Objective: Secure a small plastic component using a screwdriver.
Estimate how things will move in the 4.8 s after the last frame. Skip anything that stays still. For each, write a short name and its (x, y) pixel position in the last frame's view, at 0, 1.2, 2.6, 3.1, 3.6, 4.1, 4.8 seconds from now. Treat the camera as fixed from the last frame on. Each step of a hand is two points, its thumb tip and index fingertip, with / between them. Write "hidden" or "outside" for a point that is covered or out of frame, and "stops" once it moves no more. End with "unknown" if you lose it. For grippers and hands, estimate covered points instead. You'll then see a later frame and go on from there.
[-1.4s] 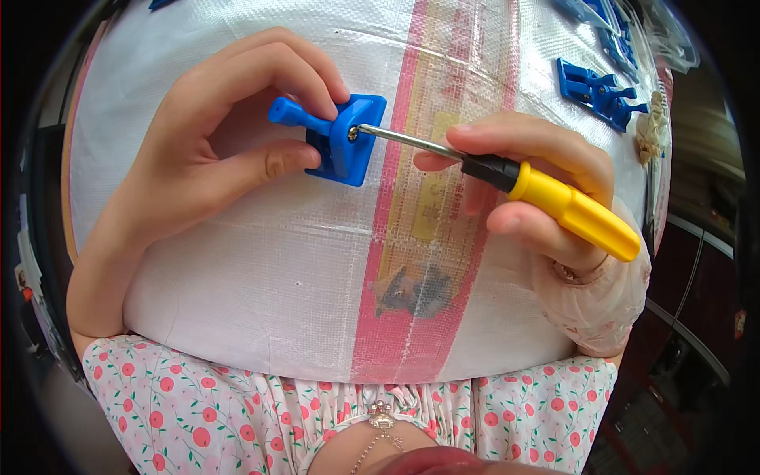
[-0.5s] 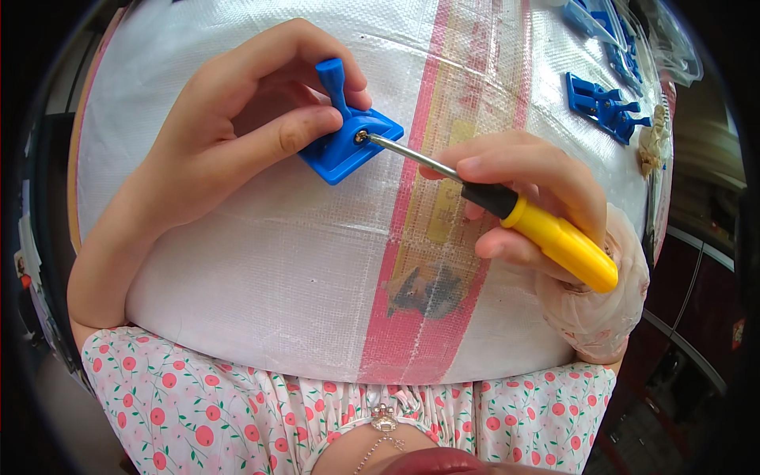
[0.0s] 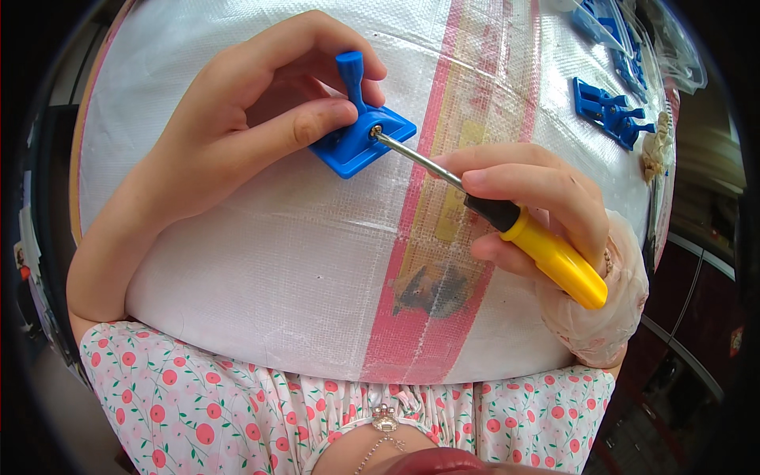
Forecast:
blue plastic lever assembly: (362, 135) (356, 145) (348, 135) (349, 135) (353, 137) (344, 140) (352, 139)
yellow-handled screwdriver: (506, 217) (472, 233) (469, 224) (480, 225) stops
left hand: (340, 118)/(370, 74) (360, 170)/(426, 107) (345, 171)/(397, 88) (352, 176)/(379, 104) (303, 139)/(348, 117) (303, 146)/(330, 126) (312, 152)/(351, 121)
right hand: (466, 258)/(460, 188) (451, 242)/(412, 228) (451, 233)/(410, 220) (455, 225)/(419, 214) (454, 228)/(419, 215) (453, 229)/(420, 220) (447, 236)/(417, 222)

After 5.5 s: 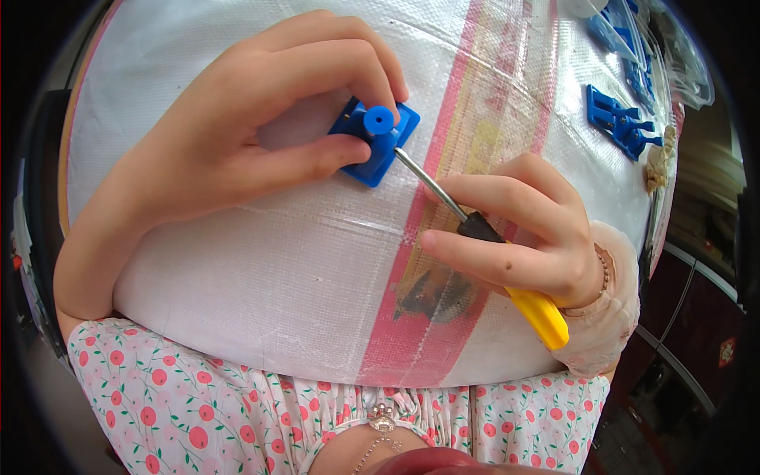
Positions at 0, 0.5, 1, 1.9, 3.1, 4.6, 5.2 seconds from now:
blue plastic lever assembly: (376, 139) (388, 138) (385, 139) (382, 150) (375, 155) (375, 147) (368, 150)
yellow-handled screwdriver: (488, 237) (488, 237) (486, 237) (524, 225) (526, 226) (489, 252) (479, 257)
left hand: (348, 157)/(370, 126) (356, 139)/(389, 131) (358, 147)/(386, 132) (362, 176)/(372, 135) (359, 189)/(365, 136) (353, 169)/(364, 132) (347, 174)/(361, 134)
right hand: (464, 254)/(427, 242) (473, 255)/(432, 241) (470, 254)/(430, 238) (491, 280)/(461, 216) (489, 287)/(454, 199) (455, 247)/(429, 219) (450, 251)/(424, 228)

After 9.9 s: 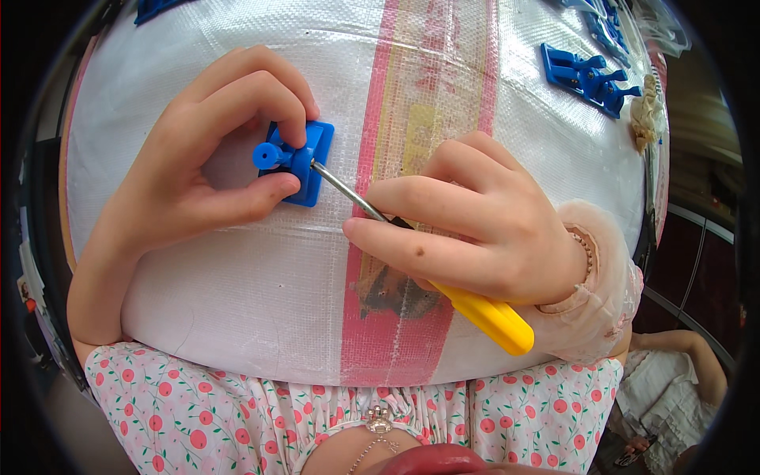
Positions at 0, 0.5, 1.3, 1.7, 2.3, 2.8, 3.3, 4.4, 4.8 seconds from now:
blue plastic lever assembly: (293, 162) (294, 163) (300, 175) (304, 152) (272, 73) (269, 77) (285, 81) (292, 97) (290, 121)
yellow-handled screwdriver: (420, 248) (418, 248) (445, 248) (439, 223) (502, 94) (444, 116) (425, 125) (428, 135) (434, 154)
right hand: (410, 256)/(362, 227) (411, 259)/(360, 231) (408, 278)/(361, 218) (427, 256)/(379, 235) (496, 136)/(512, 11) (471, 136)/(434, 93) (452, 151)/(414, 109) (451, 161)/(418, 135) (454, 172)/(432, 150)

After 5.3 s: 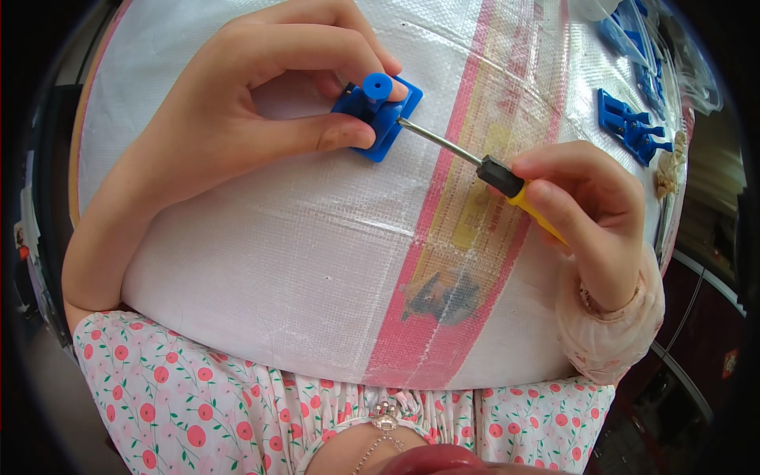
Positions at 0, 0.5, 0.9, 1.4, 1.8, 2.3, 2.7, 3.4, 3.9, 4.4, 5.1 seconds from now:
blue plastic lever assembly: (376, 113) (377, 124) (377, 126) (396, 119) (392, 115) (396, 123) (396, 118) (389, 118) (385, 118) (381, 120) (388, 112)
yellow-handled screwdriver: (512, 185) (510, 201) (508, 210) (518, 208) (517, 204) (522, 218) (525, 213) (519, 214) (508, 215) (508, 211) (517, 190)
left hand: (348, 150)/(375, 108) (341, 160)/(371, 115) (341, 162)/(369, 123) (370, 160)/(405, 116) (367, 159)/(401, 117) (369, 163)/(404, 117) (378, 162)/(410, 115) (359, 159)/(387, 113) (358, 160)/(386, 114) (354, 163)/(385, 119) (362, 158)/(381, 95)
right hand: (530, 191)/(516, 169) (502, 236)/(510, 179) (512, 221)/(501, 196) (516, 229)/(512, 197) (511, 230)/(512, 186) (525, 240)/(525, 196) (528, 235)/(534, 190) (525, 239)/(528, 193) (517, 235)/(516, 189) (504, 229)/(500, 185) (515, 214)/(499, 177)

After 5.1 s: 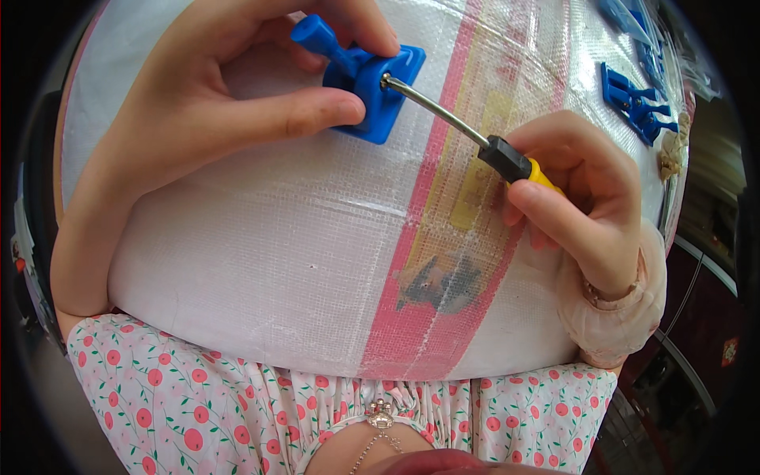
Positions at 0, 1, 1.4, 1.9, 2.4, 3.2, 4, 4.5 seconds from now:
blue plastic lever assembly: (370, 85) (349, 122) (357, 122) (377, 127) (380, 130) (360, 123) stops
yellow-handled screwdriver: (518, 170) (532, 165) (529, 171) (527, 158) (536, 165) (514, 186) (513, 182) (526, 143)
left hand: (343, 137)/(363, 68) (297, 141)/(309, 108) (307, 128)/(328, 106) (354, 164)/(348, 104) (350, 187)/(351, 103) (302, 142)/(347, 98) (309, 136)/(334, 92) (341, 170)/(328, 104)
right hand: (516, 196)/(497, 155) (535, 190)/(498, 155) (525, 195)/(496, 162) (525, 176)/(501, 152) (531, 173)/(496, 154) (548, 210)/(506, 164) (540, 199)/(503, 155) (531, 158)/(539, 111)

